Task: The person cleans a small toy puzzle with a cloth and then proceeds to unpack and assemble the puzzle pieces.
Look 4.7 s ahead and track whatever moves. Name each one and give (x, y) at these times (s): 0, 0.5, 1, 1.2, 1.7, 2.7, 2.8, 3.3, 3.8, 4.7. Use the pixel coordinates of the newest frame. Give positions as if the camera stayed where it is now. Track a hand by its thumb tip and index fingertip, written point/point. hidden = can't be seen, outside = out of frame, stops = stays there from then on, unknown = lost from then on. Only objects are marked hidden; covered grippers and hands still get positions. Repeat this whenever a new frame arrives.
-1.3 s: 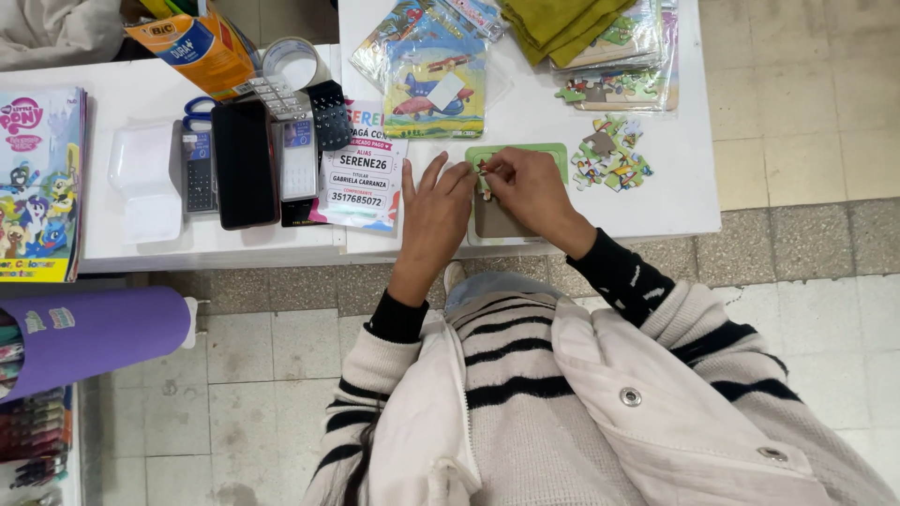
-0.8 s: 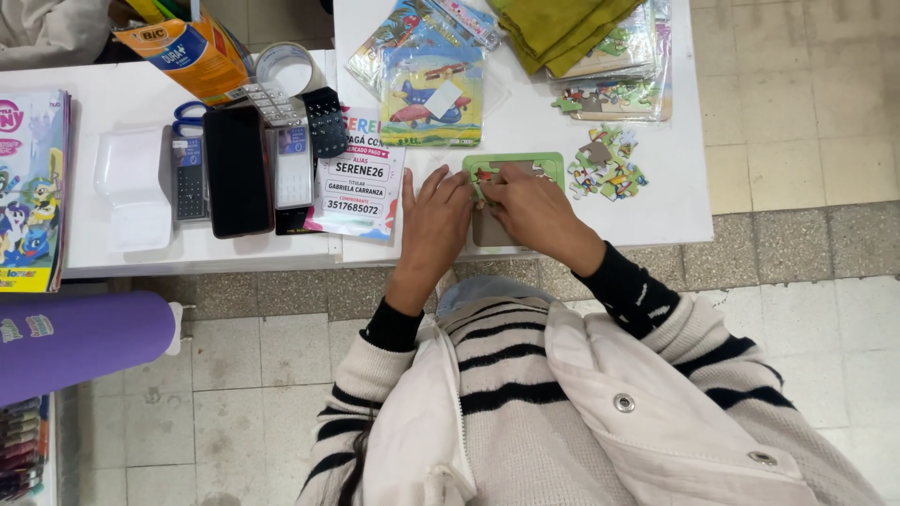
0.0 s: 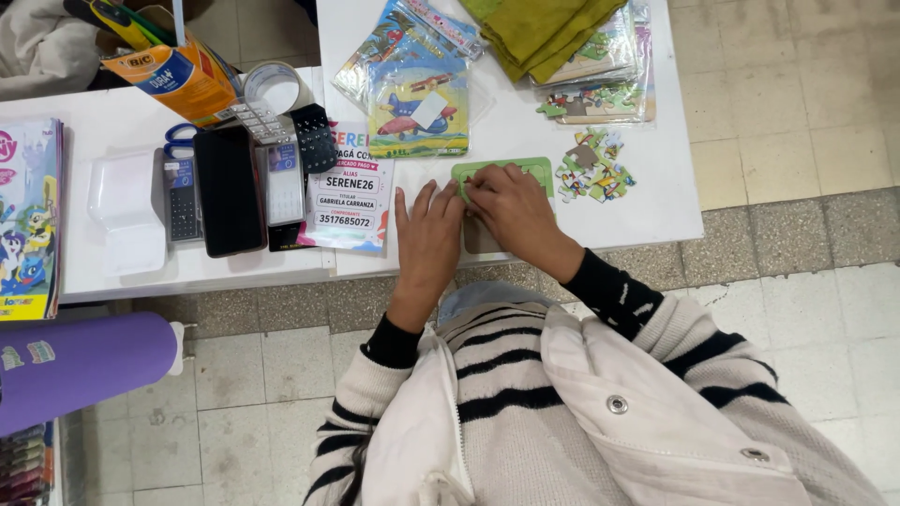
light green jigsaw piece: hidden hidden hidden hidden hidden (541, 197) (525, 214) (510, 226) (526, 232) (525, 213)
left hand: (455, 216)/(460, 202) (450, 223)/(467, 190) (459, 217)/(464, 187) (465, 216)/(465, 190) (467, 219)/(465, 201) (489, 218)/(488, 196) (506, 222)/(502, 197) (493, 229)/(498, 213) (518, 243)/(517, 238) (509, 272)/(526, 237)
right hand: (479, 206)/(471, 185) (485, 210)/(478, 194) (566, 206)/(568, 174) (520, 261)/(522, 221) (552, 235)/(546, 209) (558, 204)/(554, 169) (543, 221)/(536, 184) (547, 220)/(538, 197) (537, 234)/(526, 223) (534, 209)/(533, 198)

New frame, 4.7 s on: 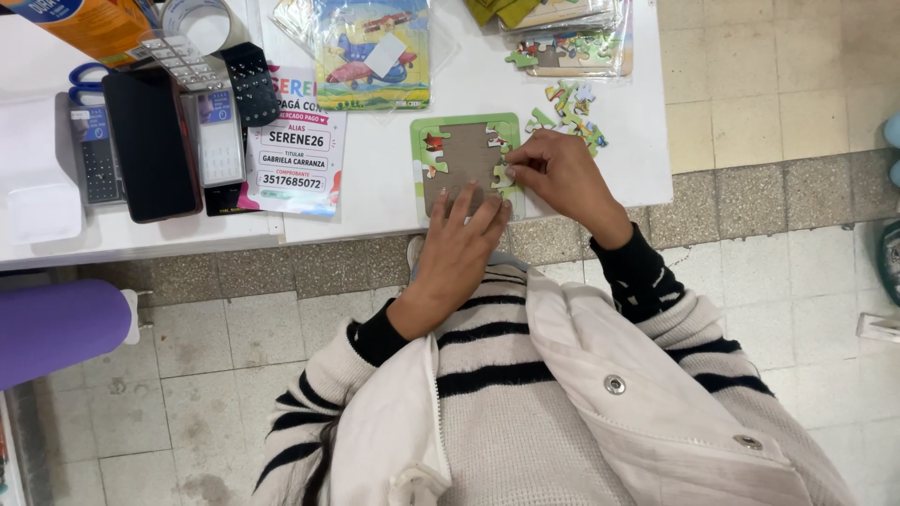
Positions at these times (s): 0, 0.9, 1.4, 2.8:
light green jigsaw piece: (502, 177) (485, 205) (485, 207) (484, 193)
left hand: (483, 240)/(502, 204) (469, 209)/(471, 186) (470, 201)/(476, 191) (445, 221)/(444, 204)
right hand: (511, 173)/(511, 161) (515, 200)/(508, 180) (508, 215)/(500, 199) (491, 188)/(478, 170)

